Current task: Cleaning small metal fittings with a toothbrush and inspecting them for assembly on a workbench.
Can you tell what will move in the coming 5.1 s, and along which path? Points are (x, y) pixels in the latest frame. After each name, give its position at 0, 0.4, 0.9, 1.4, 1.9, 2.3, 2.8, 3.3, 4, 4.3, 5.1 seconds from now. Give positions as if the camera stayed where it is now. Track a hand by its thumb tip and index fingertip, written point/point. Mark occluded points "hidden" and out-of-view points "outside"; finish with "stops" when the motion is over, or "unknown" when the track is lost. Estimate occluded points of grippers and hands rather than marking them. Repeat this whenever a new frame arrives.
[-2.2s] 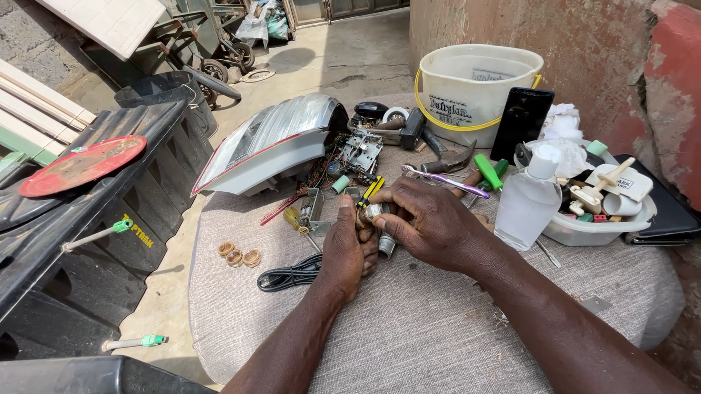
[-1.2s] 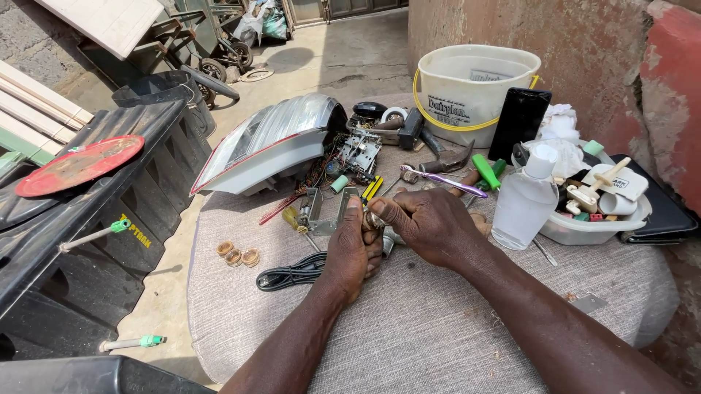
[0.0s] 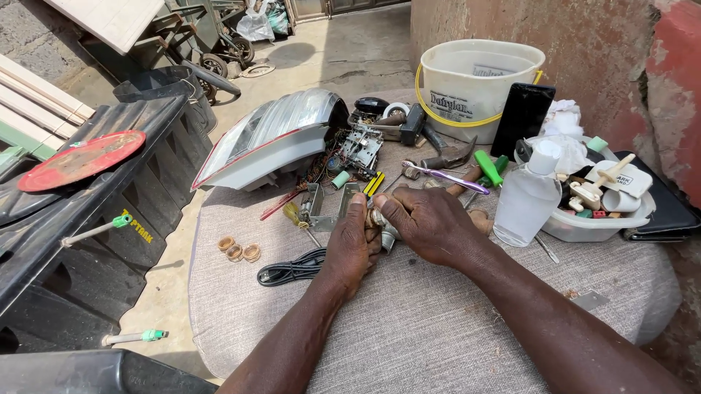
right hand: (381, 193)/(398, 224) (371, 212)/(392, 219) (370, 226)/(383, 210) (372, 198)/(393, 232) (375, 202)/(391, 225) (379, 202)/(390, 224) (372, 199)/(383, 221) (384, 187)/(390, 230) (371, 216)/(380, 215) (370, 225)/(379, 211) (370, 227)/(377, 210)

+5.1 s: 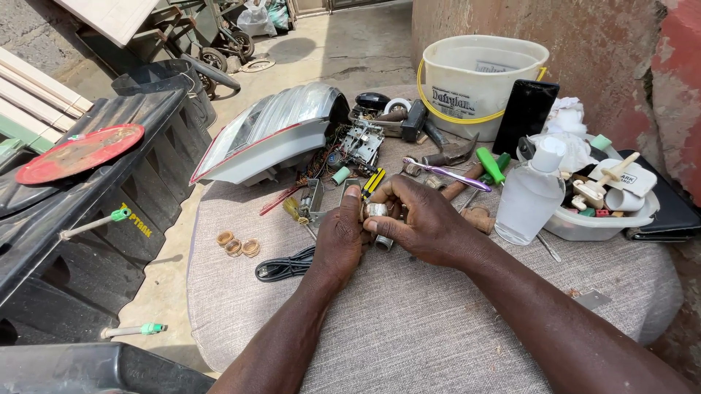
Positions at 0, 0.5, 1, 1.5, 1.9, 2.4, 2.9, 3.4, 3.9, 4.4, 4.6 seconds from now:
rusty brown pipe elbow fitting: (364, 211) (366, 213) (363, 210) (361, 212) (366, 212) (361, 214) (360, 213) (371, 215) (370, 212) (374, 202) (381, 200)
silver and white threaded fitting: (377, 209) (378, 212) (372, 210) (372, 210) (377, 213) (375, 210) (378, 211) (381, 212) (383, 205) (385, 197) (393, 196)
left hand: (352, 188)/(367, 232) (357, 184)/(369, 233) (352, 187)/(372, 229) (352, 184)/(364, 230) (359, 185)/(367, 235) (351, 186)/(367, 235) (351, 184)/(365, 229) (361, 198)/(375, 236) (366, 180)/(366, 229) (352, 185)/(384, 209) (396, 211)/(377, 185)
right hand: (369, 220)/(375, 203) (384, 184)/(389, 225) (370, 192)/(383, 224) (366, 202)/(378, 213) (378, 189)/(383, 219) (367, 202)/(379, 215) (368, 196)/(387, 219) (389, 183)/(399, 235) (372, 194)/(394, 216) (384, 178)/(405, 204) (392, 169)/(418, 203)

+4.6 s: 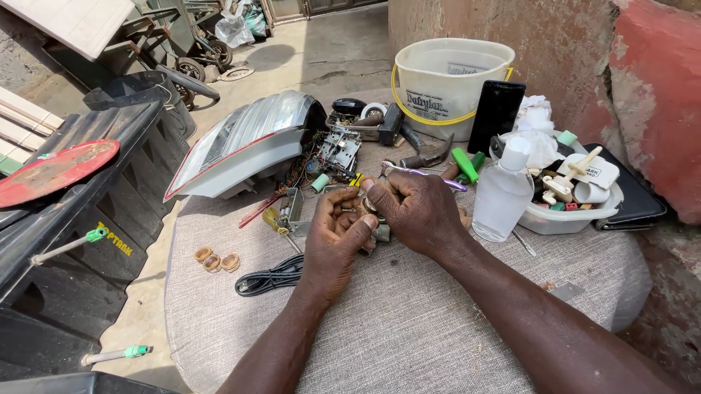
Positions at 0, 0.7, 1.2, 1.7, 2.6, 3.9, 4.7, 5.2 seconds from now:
silver and white threaded fitting: (371, 202) (376, 200) (375, 198) (369, 200) (366, 208) (368, 208) (367, 205) (361, 213)
left hand: (375, 217)/(356, 191) (366, 212)/(368, 201) (367, 213)/(365, 203) (345, 201)/(359, 203) (343, 200)/(356, 210) (343, 198)/(357, 216) (338, 200)/(356, 212) (344, 200)/(362, 215)
right hand: (368, 175)/(396, 208) (375, 176)/(400, 202) (374, 174)/(395, 200) (371, 181)/(381, 204) (365, 185)/(385, 225) (363, 187)/(381, 209) (355, 209)/(377, 206) (359, 194)/(385, 224)

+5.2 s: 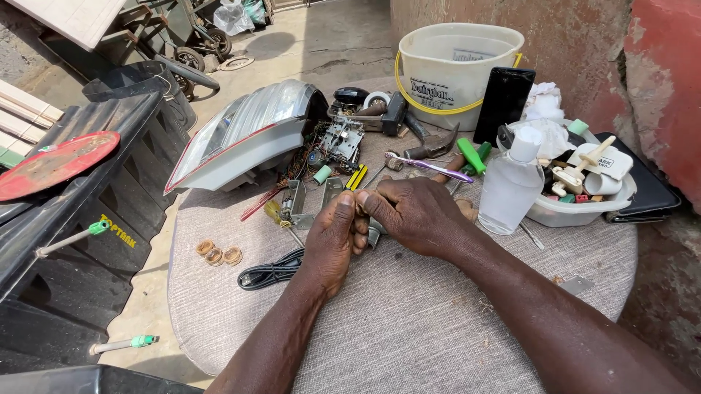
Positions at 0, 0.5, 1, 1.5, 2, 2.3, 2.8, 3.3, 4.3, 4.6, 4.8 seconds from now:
rusty brown pipe elbow fitting: (357, 209) (362, 207) (347, 203) stops
silver and white threaded fitting: (364, 206) (370, 204) (360, 199) (360, 202) (364, 201) (364, 202) (361, 202) (360, 200) (380, 178) (375, 183) (380, 190)
left hand: (346, 192)/(365, 207) (354, 200)/(363, 199) (331, 188)/(351, 210) (331, 185)/(351, 210) (333, 187)/(352, 215) (333, 187)/(355, 211) (329, 185)/(349, 215) (328, 186)/(349, 215) (325, 190)/(362, 204) stops
right hand: (361, 186)/(388, 217) (370, 178)/(377, 215) (358, 205)/(367, 193) (357, 194)/(365, 202) (355, 223)/(362, 186) (359, 210)/(358, 194) (354, 208)/(359, 193) (349, 210)/(359, 183) (378, 179)/(374, 166) (389, 170)/(375, 170) (380, 177)/(373, 176)

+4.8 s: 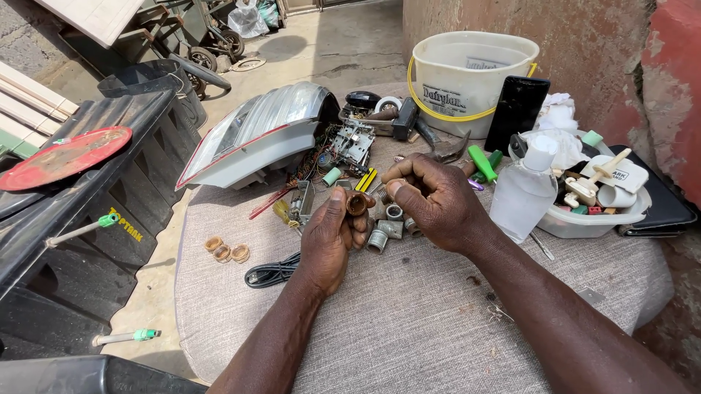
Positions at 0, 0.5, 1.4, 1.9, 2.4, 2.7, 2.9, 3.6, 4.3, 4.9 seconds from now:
rusty brown pipe elbow fitting: (356, 204) (352, 202) (358, 205) (360, 207) (368, 211) (366, 212) (367, 210) (370, 214) (476, 230) (467, 242)
silver and white threaded fitting: (391, 193) (403, 244) (407, 276) (413, 293) stops
thin brass pin: hidden hidden hidden hidden (441, 234) (441, 234) (441, 234) (434, 235) (529, 243) (498, 248)
left hand: (336, 191)/(372, 202) (335, 188)/(366, 191) (343, 191)/(368, 198) (347, 193)/(370, 202) (351, 196)/(376, 205) (351, 196)/(376, 204) (351, 195)/(376, 203) (355, 197)/(378, 204) (472, 206)/(485, 225) (463, 220)/(480, 234)
right hand: (392, 179)/(385, 178) (397, 232)/(397, 235) (398, 244)/(407, 267) (391, 251)/(407, 271) (430, 173)/(433, 169) (425, 181)/(425, 162) (416, 192)/(423, 169) (444, 238)/(451, 249) (529, 250)/(516, 232) (511, 249)/(494, 236)

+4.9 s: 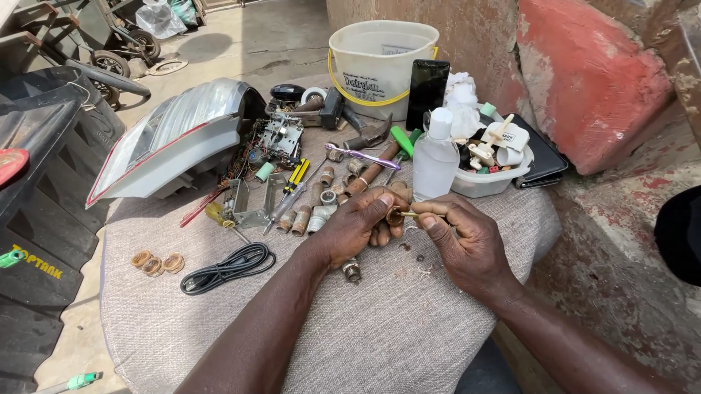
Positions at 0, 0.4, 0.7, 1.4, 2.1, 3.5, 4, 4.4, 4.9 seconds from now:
rusty brown pipe elbow fitting: (395, 214) (397, 219) (398, 218) (404, 217) (409, 223) (404, 227) (402, 219) (408, 227) (406, 219)
thin brass pin: (418, 214) (414, 220) (419, 215) (423, 213) (428, 225) (427, 227) (438, 216) (443, 212) (426, 228)
left hand: (389, 195)/(406, 206) (391, 200)/(407, 211) (392, 199)/(408, 208) (406, 196)/(415, 212) (412, 210)/(413, 224) (412, 212)/(419, 215) (404, 208)/(414, 205) (416, 223)/(422, 215) (412, 215)/(420, 200)
right hand: (427, 213)/(413, 204) (419, 213)/(406, 210) (428, 209)/(416, 203) (429, 200)/(419, 204) (438, 207)/(426, 218) (437, 207)/(427, 219) (456, 196)/(441, 205) (465, 195)/(448, 208) (439, 207)/(431, 221)

